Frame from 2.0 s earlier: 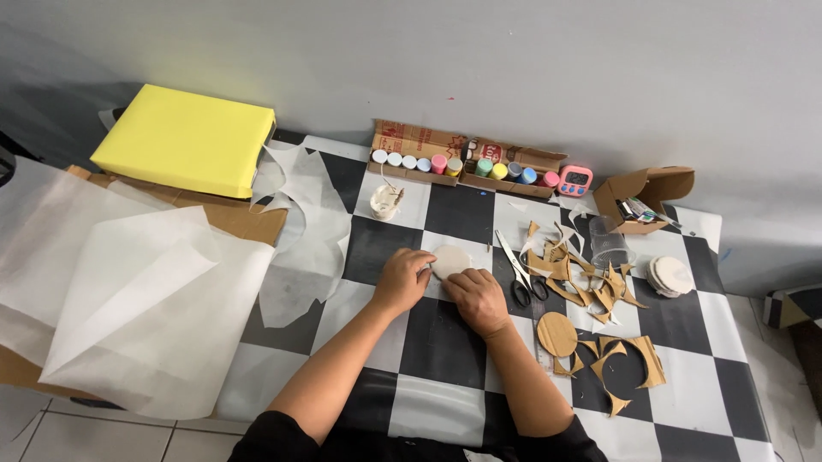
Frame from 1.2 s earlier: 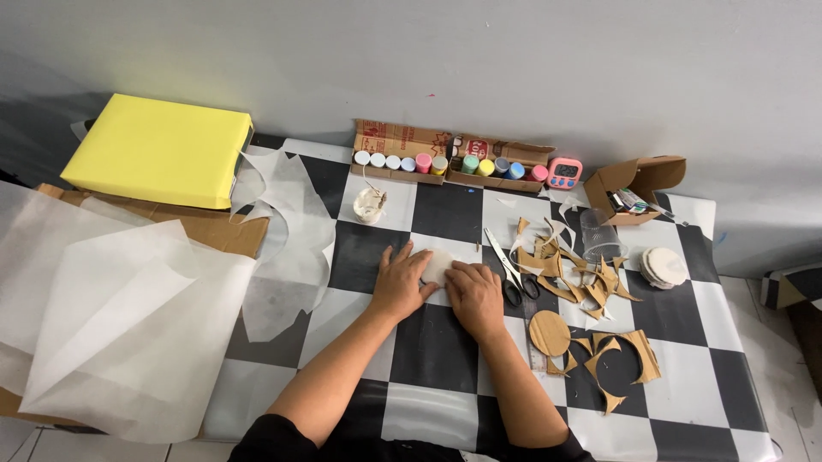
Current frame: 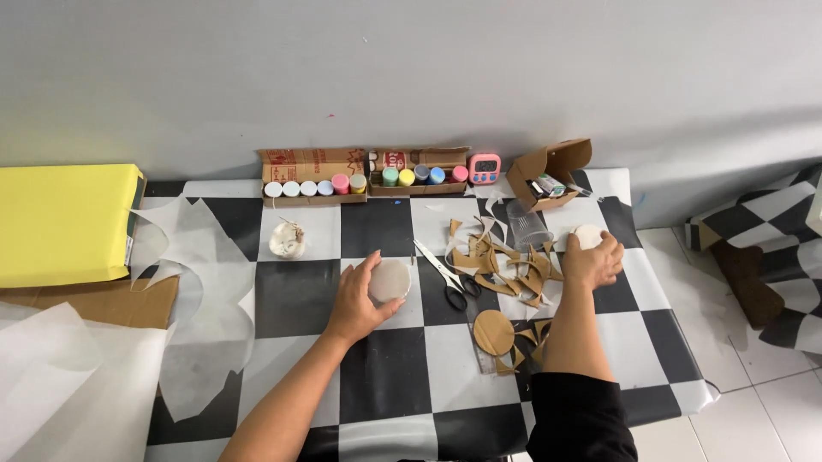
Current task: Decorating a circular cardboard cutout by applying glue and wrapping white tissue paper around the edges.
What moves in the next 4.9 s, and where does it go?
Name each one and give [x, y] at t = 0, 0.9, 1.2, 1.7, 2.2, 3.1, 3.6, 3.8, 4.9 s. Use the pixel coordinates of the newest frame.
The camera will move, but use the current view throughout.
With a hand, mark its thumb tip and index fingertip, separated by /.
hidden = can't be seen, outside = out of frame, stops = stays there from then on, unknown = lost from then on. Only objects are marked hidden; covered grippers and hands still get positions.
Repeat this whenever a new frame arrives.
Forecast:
tissue-wrapped cardboard disc: [389, 281] [364, 268] [377, 274] [373, 273] [367, 268] [373, 277] [378, 279] [380, 278] [364, 273]
tissue-wrapped cardboard disc: [588, 239] [589, 240] [587, 205] [383, 250] [409, 260] [375, 271] [371, 277] [370, 276] [351, 268]
left hand: [401, 301]/[377, 252] [361, 272]/[337, 239] [359, 275]/[363, 243] [358, 269]/[381, 253] [348, 266]/[373, 254] [369, 270]/[382, 253] [377, 281]/[381, 252] [380, 282]/[381, 252] [345, 258]/[354, 251]
right hand: [572, 237]/[602, 236] [577, 243]/[606, 240] [578, 218]/[590, 213] [395, 257]/[387, 245] [432, 254]/[409, 250] [383, 287]/[388, 260] [380, 292]/[383, 264] [381, 290]/[381, 264] [381, 297]/[378, 286]

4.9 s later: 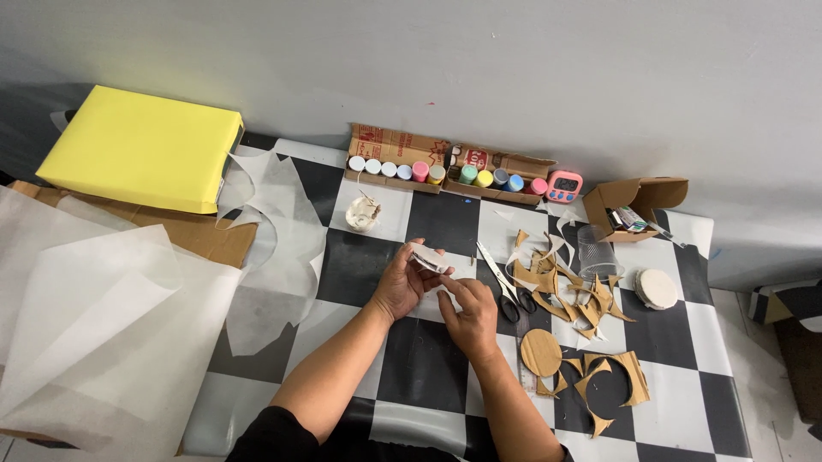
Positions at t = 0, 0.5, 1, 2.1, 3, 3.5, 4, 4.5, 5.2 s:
right hand: [440, 290]/[441, 278] [435, 283]/[440, 270] [436, 273]/[437, 273] [429, 269]/[434, 266] [434, 270]/[438, 266] [431, 271]/[430, 269] [431, 271]/[437, 266] [433, 268]/[438, 269] [433, 273]/[451, 262]

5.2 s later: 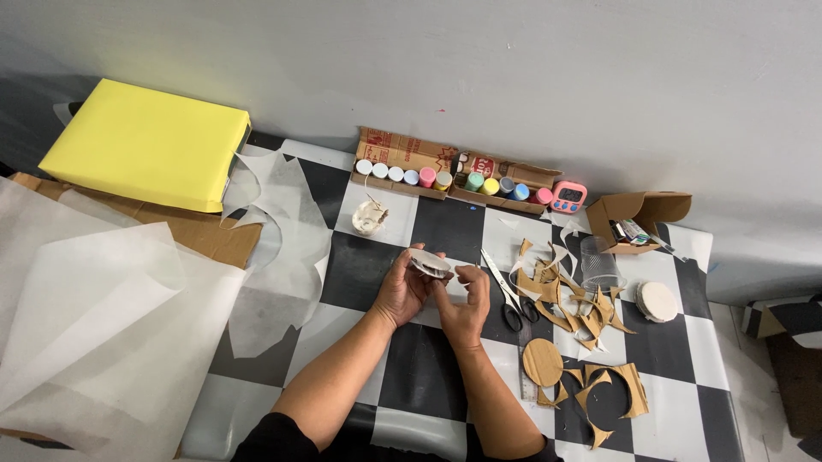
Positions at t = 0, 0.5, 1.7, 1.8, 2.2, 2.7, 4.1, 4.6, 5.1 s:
tissue-wrapped cardboard disc: [429, 268] [425, 265] [426, 265] [427, 265] [426, 265] [427, 267] [440, 286] [440, 295] [429, 304]
tissue-wrapped cardboard disc: [430, 261] [427, 260] [428, 259] [428, 258] [427, 258] [429, 260] [444, 279] [444, 290] [442, 286]
left hand: [411, 251]/[421, 245] [409, 251]/[420, 245] [405, 249]/[423, 244] [403, 249]/[422, 245] [403, 249]/[422, 246] [407, 250]/[424, 247] [433, 267]/[439, 266] [437, 285]/[438, 291] [421, 280]/[434, 284]
right hand: [437, 281]/[456, 270] [435, 277]/[440, 278] [442, 274]/[451, 272] [442, 274]/[449, 274] [442, 275]/[445, 274] [443, 277]/[447, 276] [455, 291]/[459, 291] [450, 299]/[456, 299] [447, 301]/[448, 303]

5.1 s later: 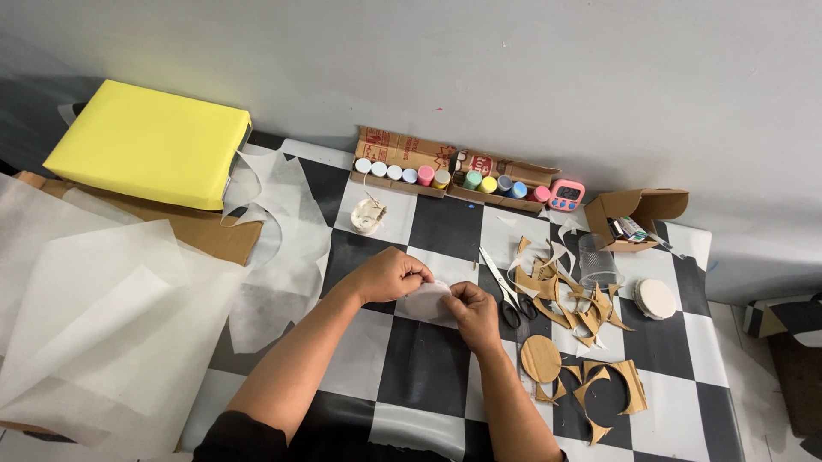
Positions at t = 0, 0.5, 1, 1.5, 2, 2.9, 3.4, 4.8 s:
tissue-wrapped cardboard disc: [428, 300] [437, 284] [435, 279] [437, 295] [446, 286] [455, 262] [457, 248] [447, 259]
tissue-wrapped cardboard disc: [441, 282] [440, 279] [438, 274] [442, 278] [446, 281] [457, 255] [457, 243] hidden
left hand: [419, 277]/[432, 280] [431, 282]/[431, 282] [431, 287]/[435, 269] [429, 290]/[432, 284] [433, 289]/[433, 287] [450, 261]/[451, 254] [451, 244]/[454, 241] [440, 249]/[440, 247]
right hand: [445, 298]/[447, 300] [444, 296]/[452, 275] [446, 283]/[447, 284] [449, 282]/[446, 281] [456, 288]/[456, 275] [465, 267]/[480, 252] [466, 249]/[471, 247] [463, 257]/[463, 253]

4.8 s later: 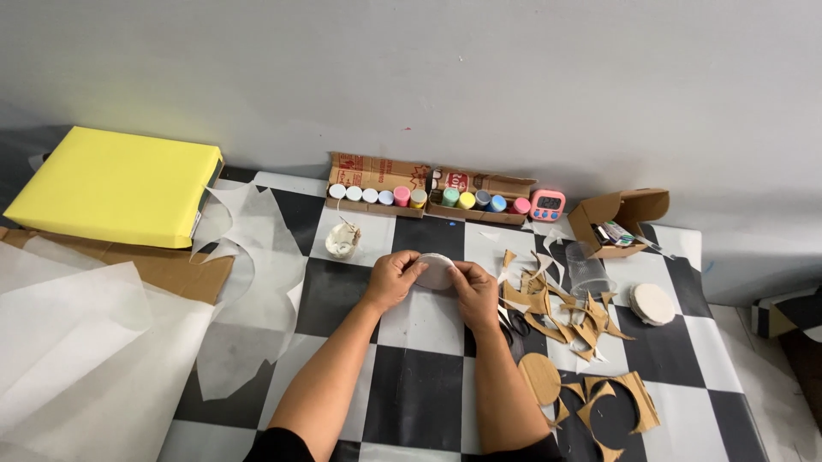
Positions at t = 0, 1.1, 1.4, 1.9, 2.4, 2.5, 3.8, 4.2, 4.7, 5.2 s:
tissue-wrapped cardboard disc: [434, 272] [418, 289] [417, 287] [434, 281] [436, 282] [439, 279] [440, 282] [433, 281] [433, 283] [435, 277]
tissue-wrapped cardboard disc: hidden [418, 281] [417, 279] hidden hidden hidden [441, 277] [440, 275] stops
left hand: [426, 262]/[426, 260] [410, 284]/[416, 280] [407, 282]/[414, 278] [426, 277]/[429, 272] [428, 280]/[427, 277] [429, 281]/[428, 275] [432, 285]/[428, 274] [428, 289]/[428, 281] [430, 287]/[431, 281] [425, 280]/[424, 277]
right hand: [451, 269]/[451, 265] [433, 290]/[442, 291] [434, 289]/[442, 288] [444, 286]/[448, 278] [448, 286]/[449, 277] [453, 282]/[453, 275] [449, 288]/[452, 280] [447, 283]/[443, 272] [442, 283]/[438, 272] [453, 282]/[449, 276]

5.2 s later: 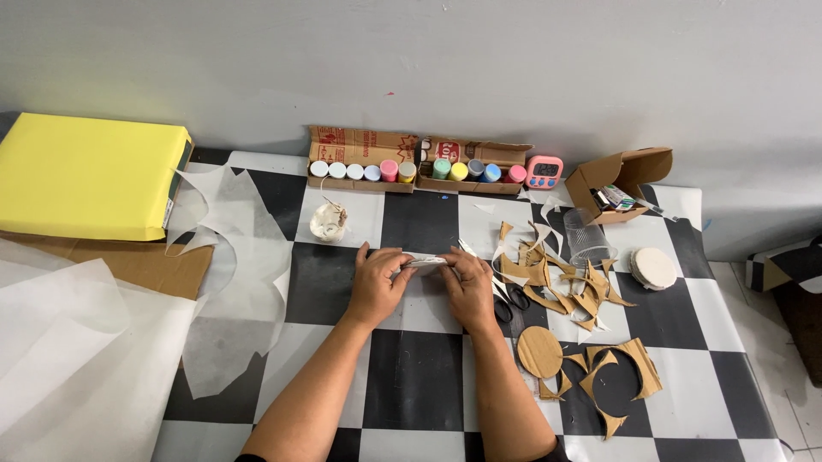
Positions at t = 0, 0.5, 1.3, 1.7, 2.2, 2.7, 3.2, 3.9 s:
tissue-wrapped cardboard disc: [424, 263] [424, 271] [430, 262] [414, 284] [418, 275] [427, 263] [452, 250] [409, 264]
tissue-wrapped cardboard disc: [424, 257] hidden hidden hidden hidden [417, 278] [414, 268] hidden
left hand: [413, 268]/[412, 265] [413, 262]/[413, 265] [417, 266]/[415, 277] [391, 245]/[410, 236] [376, 241]/[403, 234] [399, 253]/[411, 234] [361, 240]/[401, 230] [398, 258]/[394, 227]
right hand: [442, 267]/[438, 261] [438, 269]/[438, 268] [431, 275]/[436, 274] [417, 290]/[422, 255] [408, 297]/[427, 251] [437, 280]/[444, 240] [466, 268]/[472, 234] [422, 285]/[447, 240]

